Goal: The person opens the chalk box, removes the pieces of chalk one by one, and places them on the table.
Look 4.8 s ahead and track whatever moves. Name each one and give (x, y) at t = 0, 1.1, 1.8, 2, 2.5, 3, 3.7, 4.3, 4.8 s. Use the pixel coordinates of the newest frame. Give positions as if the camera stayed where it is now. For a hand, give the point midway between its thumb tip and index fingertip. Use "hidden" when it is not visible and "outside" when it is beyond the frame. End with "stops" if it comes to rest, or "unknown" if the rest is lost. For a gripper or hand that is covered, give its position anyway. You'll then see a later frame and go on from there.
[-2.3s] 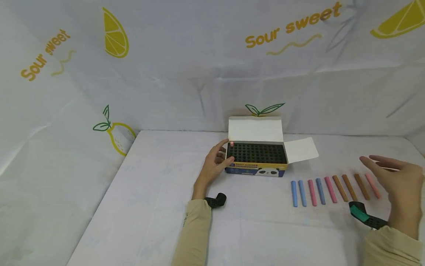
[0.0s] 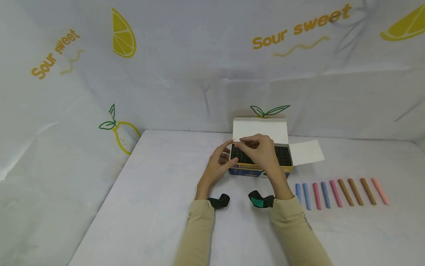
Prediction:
light pink chalk stick: (236, 145) hidden (236, 140) (235, 139) (238, 140) (243, 142) (263, 146) (288, 150) (304, 150)
right hand: (245, 143) (240, 142) (241, 139) (241, 137) (245, 135) (250, 136) (272, 140) (297, 143) (317, 143)

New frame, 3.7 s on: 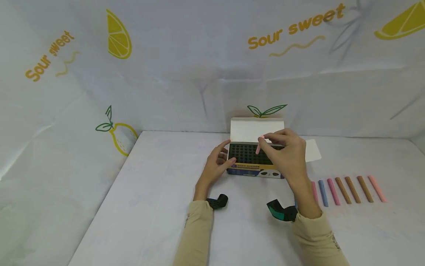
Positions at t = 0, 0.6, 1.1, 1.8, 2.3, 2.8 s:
light pink chalk stick: (260, 146) (284, 150) (301, 149) (357, 160) (376, 178) (395, 195)
right hand: (269, 140) (294, 142) (314, 142) (371, 153) unknown

